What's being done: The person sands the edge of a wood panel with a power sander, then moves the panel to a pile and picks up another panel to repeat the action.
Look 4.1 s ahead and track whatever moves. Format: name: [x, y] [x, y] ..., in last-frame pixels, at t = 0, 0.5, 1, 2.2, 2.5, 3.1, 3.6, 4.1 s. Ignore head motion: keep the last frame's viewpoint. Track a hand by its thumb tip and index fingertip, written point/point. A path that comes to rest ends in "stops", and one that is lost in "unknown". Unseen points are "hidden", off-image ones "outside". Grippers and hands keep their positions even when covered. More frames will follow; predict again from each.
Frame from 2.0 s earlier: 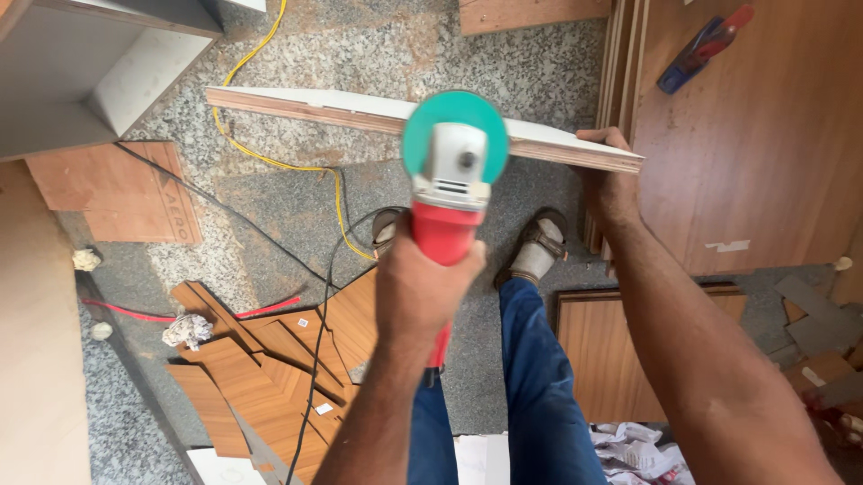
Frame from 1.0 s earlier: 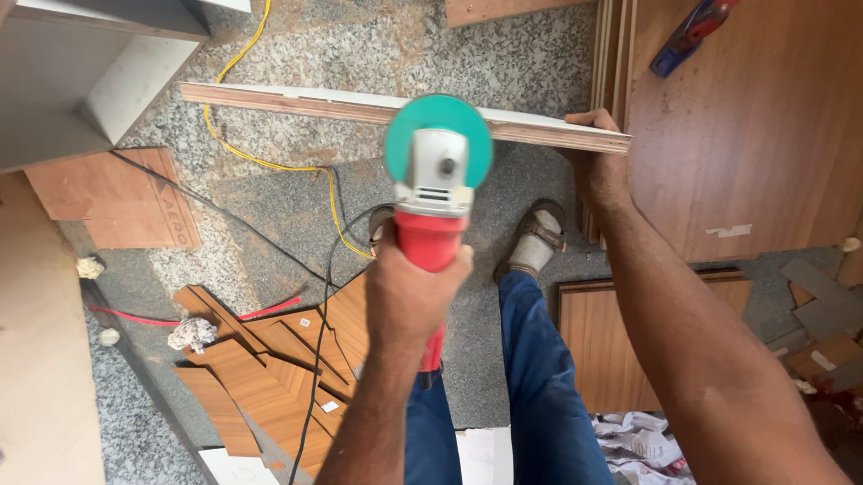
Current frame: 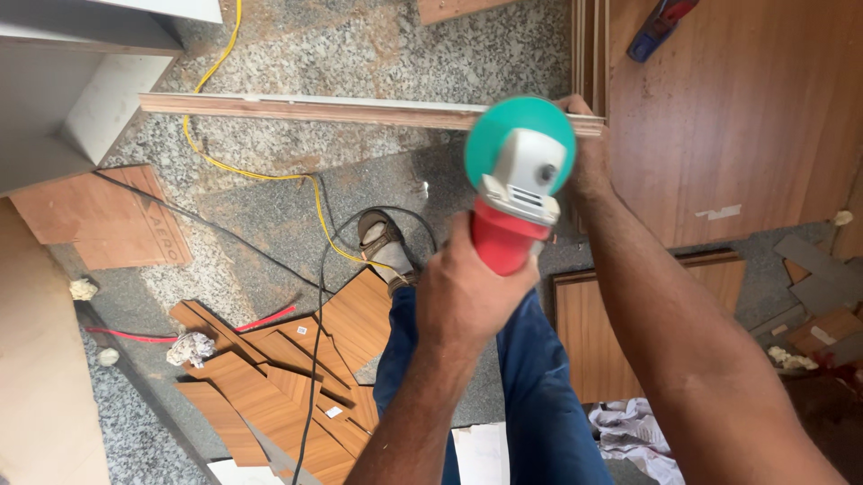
red angle grinder sander with teal disc: [512, 216] [536, 203] [545, 189] [523, 184] [542, 194] [496, 203] [473, 212] [371, 213]
plywood panel with white laminate: [374, 113] [372, 111] [375, 110] [375, 119] [371, 116] [379, 116] [377, 119] [433, 118]
left hand: [531, 257]/[483, 222] [554, 245]/[503, 209] [562, 237]/[509, 200] [552, 235]/[499, 202] [556, 244]/[503, 205] [517, 252]/[464, 219] [503, 253]/[448, 220] [421, 241]/[372, 214]
right hand: [555, 115]/[548, 124] [553, 122]/[548, 124] [563, 120]/[552, 124] [559, 129]/[559, 118] [556, 133]/[555, 130] [547, 124]/[549, 119] [541, 127]/[547, 118] [538, 126]/[551, 116]

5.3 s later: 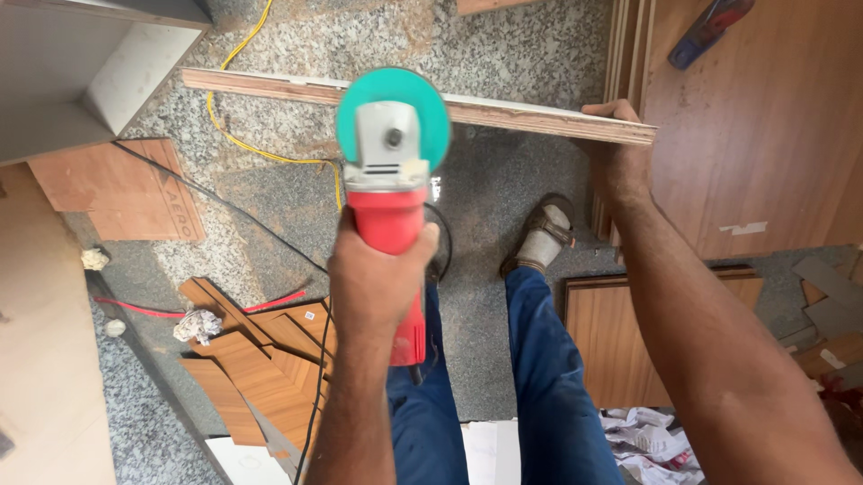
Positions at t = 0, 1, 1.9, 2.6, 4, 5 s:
red angle grinder sander with teal disc: [387, 193] [399, 206] [488, 207] [305, 202] [285, 190] [263, 187]
plywood panel with white laminate: [456, 110] [462, 112] [421, 104] [459, 108] [480, 111] [480, 118]
left hand: [437, 227]/[390, 202] [443, 236]/[392, 202] [512, 248]/[460, 219] [352, 229]/[305, 204] [326, 225]/[285, 198] [313, 221]/[277, 193]
right hand: [584, 117]/[588, 118] [577, 124]/[585, 116] [580, 129]/[590, 120] [604, 118]/[608, 116] [620, 126]/[623, 122] [626, 126]/[623, 124]

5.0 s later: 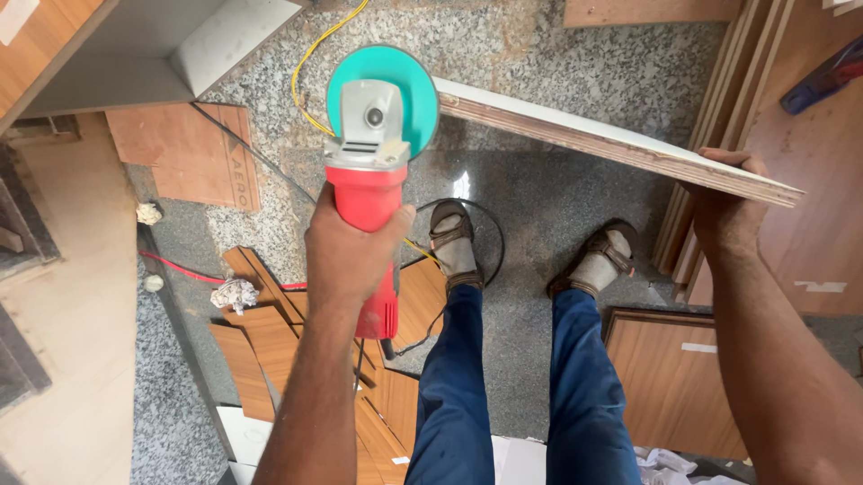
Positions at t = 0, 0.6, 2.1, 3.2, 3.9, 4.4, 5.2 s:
red angle grinder sander with teal disc: [367, 170] [389, 181] [439, 197] [462, 202] [476, 206] [545, 213] [543, 216]
plywood panel with white laminate: [562, 129] [560, 124] [540, 122] [537, 122] [542, 121] [491, 107] [489, 110]
left hand: [411, 211]/[377, 177] [433, 219]/[396, 183] [481, 235]/[439, 197] [500, 242]/[457, 202] [519, 244]/[474, 204] [561, 257]/[511, 214] [562, 261]/[517, 220]
right hand: [721, 160]/[718, 158] [691, 163]/[708, 159] [673, 158]/[696, 152] [696, 153]/[702, 152] [688, 149]/[699, 147] [683, 157]/[699, 154] [699, 154]/[700, 155]

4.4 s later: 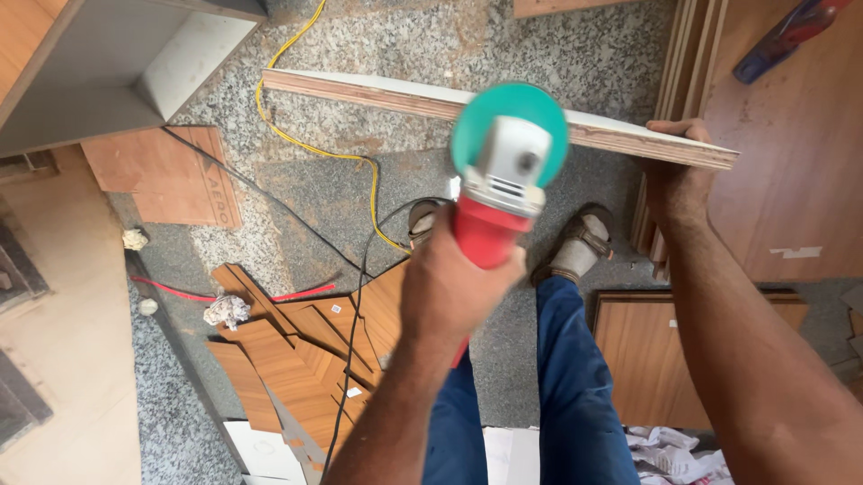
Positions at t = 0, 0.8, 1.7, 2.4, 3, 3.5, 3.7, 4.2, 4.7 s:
red angle grinder sander with teal disc: [496, 207] [494, 211] [455, 209] [297, 176] [335, 192] [263, 185] [285, 181] [313, 189] [321, 191]
plywood panel with white laminate: [449, 105] [447, 108] [535, 125] [531, 123] [543, 119] [541, 116] [544, 118] [545, 118] [535, 127]
left hand: [515, 251]/[465, 212] [515, 254]/[470, 218] [478, 249]/[434, 214] [341, 216]/[305, 186] [367, 236]/[333, 196] [308, 223]/[276, 195] [324, 225]/[287, 189] [347, 231]/[315, 191] [359, 229]/[321, 192]
right hand: [641, 138]/[657, 134] [655, 133]/[657, 134] [680, 129]/[662, 129] [692, 133]/[672, 138] [658, 142]/[674, 136] [653, 142]/[674, 135] [654, 144]/[677, 137] [651, 144]/[677, 140] [671, 144]/[674, 146]

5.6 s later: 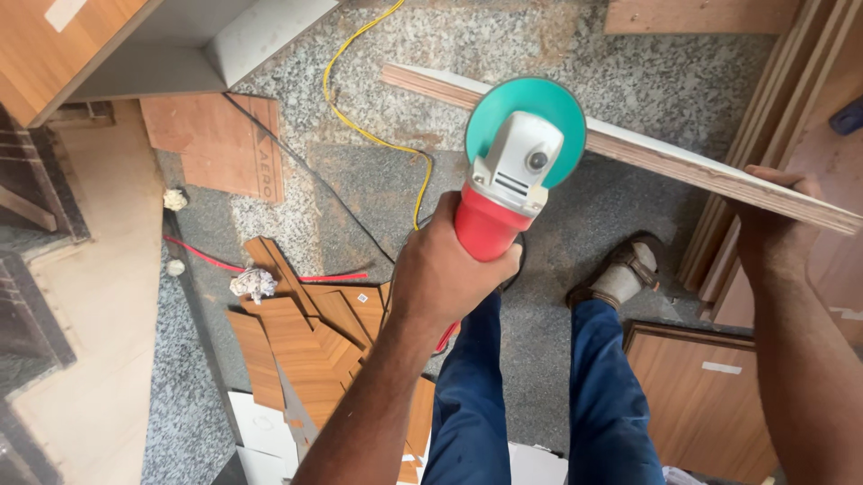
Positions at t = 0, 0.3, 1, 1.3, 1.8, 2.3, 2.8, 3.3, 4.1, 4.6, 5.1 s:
red angle grinder sander with teal disc: [499, 205] [438, 184] [438, 190] [387, 166] [424, 183] [466, 200] [371, 153] [444, 185] [441, 183] [472, 192] [548, 221]
plywood panel with white laminate: [618, 144] [620, 146] [626, 144] [625, 136] [620, 133] [618, 134] [613, 138] [609, 144] [606, 136] [598, 128] [618, 143]
left hand: [512, 250]/[473, 208] [467, 232]/[432, 187] [458, 239]/[423, 193] [422, 214]/[388, 175] [447, 231]/[413, 186] [483, 247]/[449, 203] [413, 205]/[381, 173] [476, 233]/[439, 191] [483, 225]/[443, 189] [512, 236]/[472, 198] [570, 265]/[521, 222]
right hand: [763, 187]/[765, 189] [741, 186]/[764, 189] [742, 186]/[764, 184] [738, 183]/[766, 182] [743, 176]/[768, 177] [728, 179]/[762, 182] [742, 178]/[758, 178] [735, 185]/[755, 188] [762, 174]/[762, 173] [727, 168]/[750, 170] [721, 173]/[746, 175]

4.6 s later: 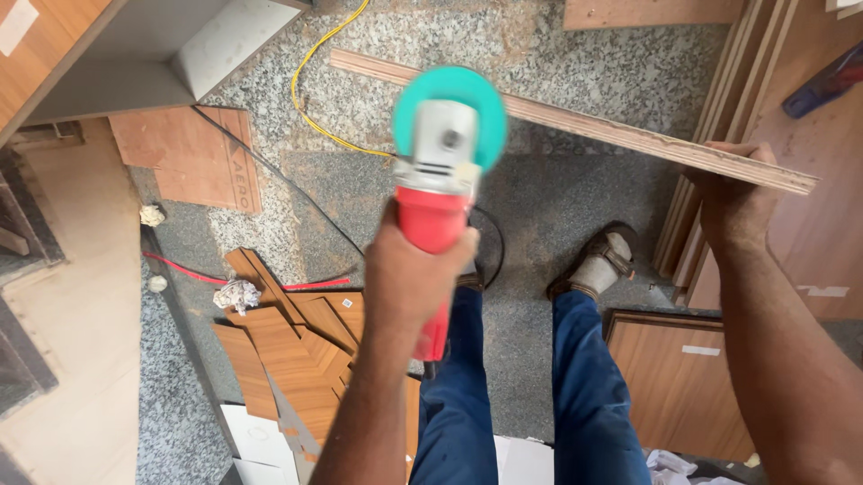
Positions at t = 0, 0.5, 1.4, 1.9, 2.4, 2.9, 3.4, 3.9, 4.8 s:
red angle grinder sander with teal disc: [434, 191] [512, 216] [454, 199] [524, 207] [436, 180] [329, 152] [424, 189] [353, 171] [364, 179]
plywood panel with white laminate: [568, 121] [588, 136] [538, 122] [599, 136] [584, 134] [584, 128] [590, 134] [584, 133] [579, 128]
left hand: [475, 234]/[436, 197] [535, 259]/[486, 218] [503, 237]/[460, 200] [546, 252]/[500, 211] [467, 226]/[423, 193] [371, 197]/[337, 165] [444, 236]/[405, 201] [391, 213]/[356, 173] [400, 224]/[367, 185]
right hand: [694, 155]/[716, 157] [689, 160]/[713, 162] [691, 156]/[704, 156] [729, 152]/[721, 154] [731, 160]/[729, 163] [697, 169]/[723, 167] stops

